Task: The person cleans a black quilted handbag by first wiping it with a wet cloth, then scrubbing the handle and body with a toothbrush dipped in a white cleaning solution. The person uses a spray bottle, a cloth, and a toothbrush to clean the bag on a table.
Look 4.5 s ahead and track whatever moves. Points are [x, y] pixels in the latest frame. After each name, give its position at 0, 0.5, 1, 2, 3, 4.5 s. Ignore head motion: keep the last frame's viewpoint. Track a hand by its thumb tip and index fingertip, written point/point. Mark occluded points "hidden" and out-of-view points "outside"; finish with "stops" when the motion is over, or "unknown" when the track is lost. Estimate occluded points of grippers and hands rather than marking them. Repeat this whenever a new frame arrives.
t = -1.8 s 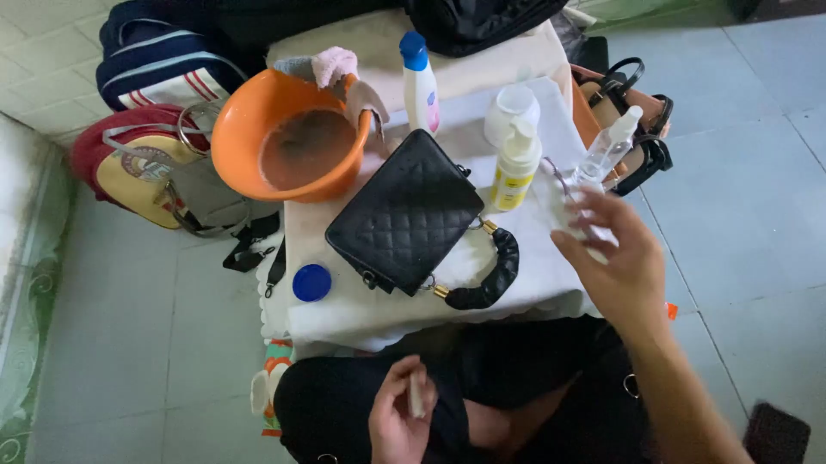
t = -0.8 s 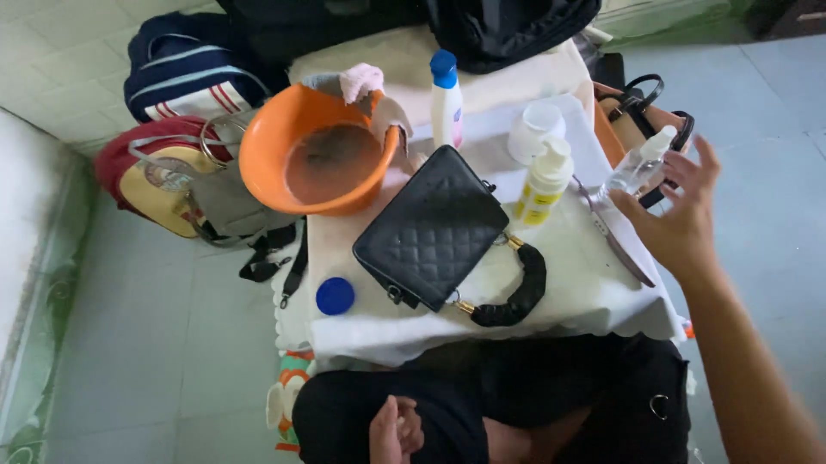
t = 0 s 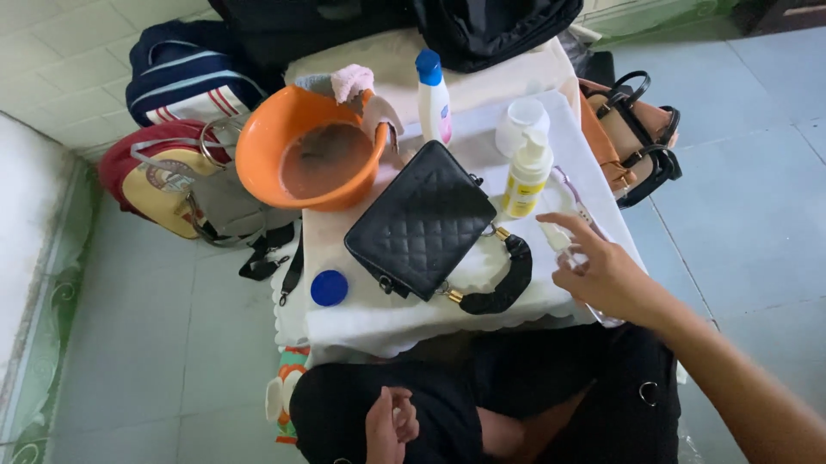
clear spray bottle: [580, 268] [569, 276] [576, 284] [538, 245] hidden [632, 138]
right hand: [564, 279]/[540, 218] [543, 276]/[522, 226] [564, 276]/[527, 221] [548, 255]/[509, 222] [547, 291]/[508, 259] [615, 122]/[645, 93]

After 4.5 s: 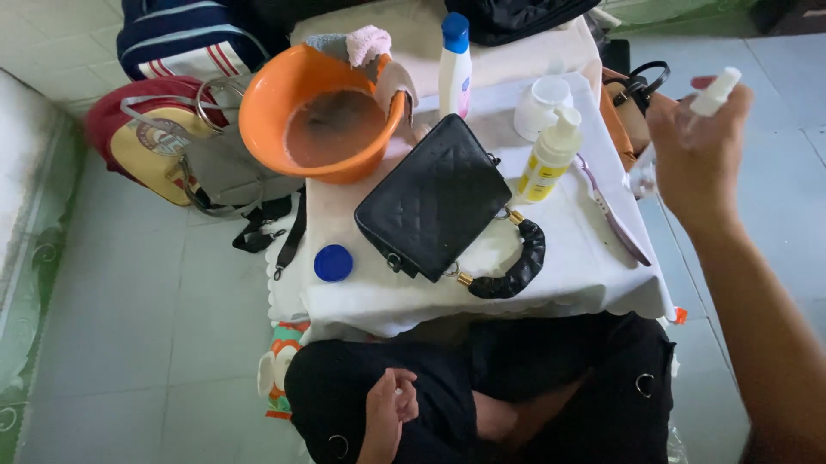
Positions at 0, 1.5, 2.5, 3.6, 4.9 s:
clear spray bottle: [681, 129] [629, 126] stops
small white sponge: hidden hidden [590, 356] [582, 381] [561, 212]
left hand: [389, 370]/[416, 378] [529, 373]/[534, 341] [318, 108]/[315, 86] [296, 142]/[313, 122] [330, 121]/[336, 109]
right hand: [661, 112]/[699, 83] [533, 352]/[501, 341] [598, 350]/[578, 327] [584, 344]/[560, 331] [482, 237]/[467, 221]

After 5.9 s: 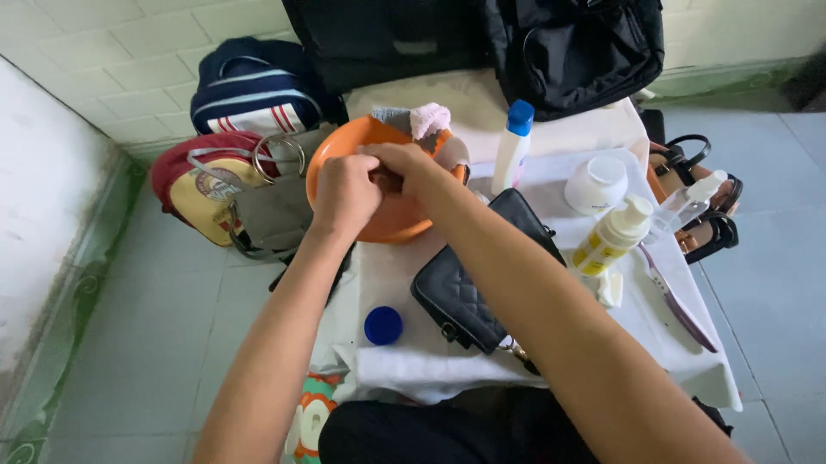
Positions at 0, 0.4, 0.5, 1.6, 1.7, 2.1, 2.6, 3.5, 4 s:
small gray cloth: [383, 175] [358, 174] [359, 175] [383, 172] [382, 172] [386, 172] [389, 106] [670, 343] [610, 316]
black quilted handbag: [467, 286] [467, 286] [467, 286] [467, 286] [467, 286] [467, 286] [467, 286] [467, 286] [490, 263]
left hand: [366, 175]/[378, 179] [359, 185]/[362, 173] [363, 184]/[364, 173] [367, 179]/[378, 173] [369, 174]/[382, 168] [362, 166]/[376, 185] [385, 157]/[374, 129] [536, 446]/[526, 431] [543, 380]/[549, 367]
right hand: [366, 148]/[379, 163] [355, 158]/[381, 171] [366, 143]/[382, 168] [368, 117]/[369, 164] [367, 121]/[372, 165] [383, 168]/[387, 178] [381, 116]/[380, 93] [667, 354]/[680, 319] [619, 325]/[605, 304]

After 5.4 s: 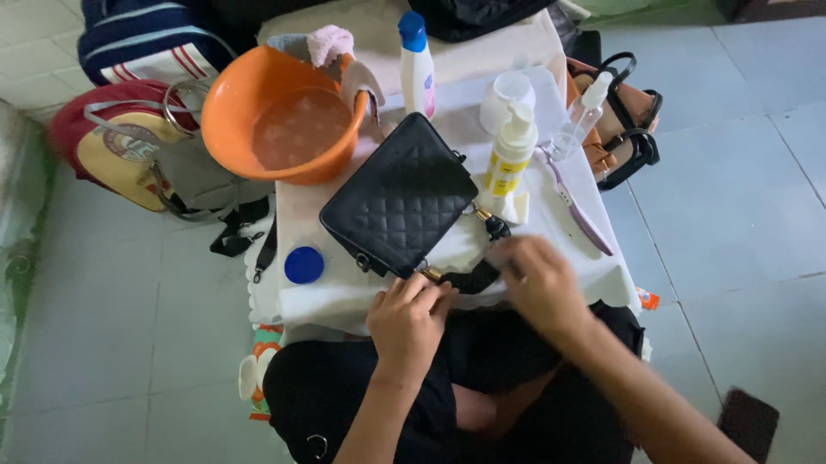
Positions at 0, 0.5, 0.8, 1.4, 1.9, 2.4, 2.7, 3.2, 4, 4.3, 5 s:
small gray cloth: [499, 258] [463, 283] [453, 286] [490, 233] [486, 208] [499, 216] [500, 226] [490, 260] [474, 258] [479, 258] [484, 241]
left hand: [456, 289]/[449, 291] [455, 293]/[449, 292] [440, 286]/[443, 283] [435, 279]/[436, 280] [444, 274]/[443, 277] [439, 277]/[440, 278] [440, 275]/[441, 277] [449, 272]/[443, 275] [435, 275]/[440, 277] stops
right hand: [501, 258]/[498, 256] [470, 281]/[475, 294] [457, 286]/[463, 299] [504, 229]/[487, 220] [497, 204]/[483, 191] [501, 221]/[499, 203] [498, 231]/[502, 217] [487, 269]/[488, 267] [479, 260]/[477, 252] [483, 263]/[484, 256] [495, 243]/[487, 230]

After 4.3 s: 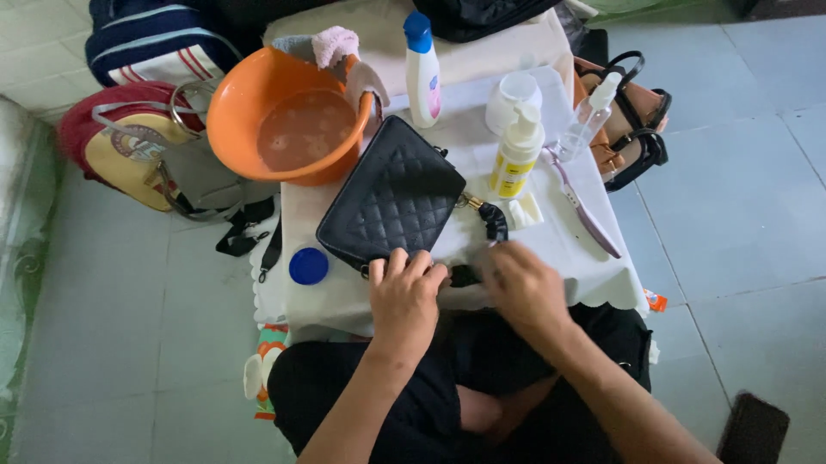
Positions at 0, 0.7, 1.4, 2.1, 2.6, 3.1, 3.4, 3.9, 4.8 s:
small gray cloth: [483, 262] [488, 244] [509, 225] [516, 247] [496, 251] [467, 280] [490, 266] [512, 245] [493, 243]
right hand: [487, 266]/[488, 259] [499, 246]/[491, 233] [510, 237]/[518, 231] [512, 250]/[516, 242] [491, 264]/[488, 257] [461, 299]/[455, 293] [493, 270]/[491, 264] [514, 240]/[520, 229] [491, 248]/[490, 243]

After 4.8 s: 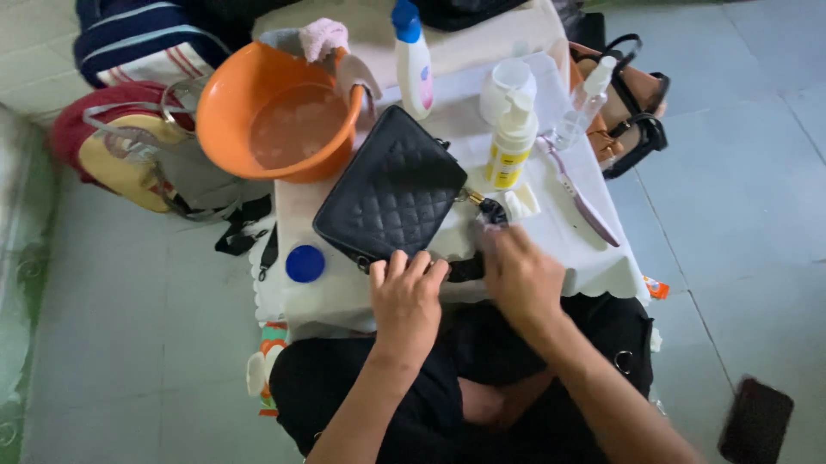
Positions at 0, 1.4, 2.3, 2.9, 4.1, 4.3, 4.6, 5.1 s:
small gray cloth: [488, 237] [492, 331] [460, 262] [480, 282] [481, 251] [474, 251] [482, 256] [491, 236]
left hand: [434, 276]/[446, 274] [466, 332]/[470, 312] [444, 269]/[436, 270] [439, 271]/[438, 266] [472, 269]/[465, 264] [471, 265]/[458, 268] stops
right hand: [485, 242]/[484, 236] [495, 330]/[478, 318] [469, 266]/[468, 252] [506, 291]/[497, 292] [496, 262]/[498, 269] [487, 262]/[489, 267] [497, 267]/[505, 276] [494, 250]/[492, 253]

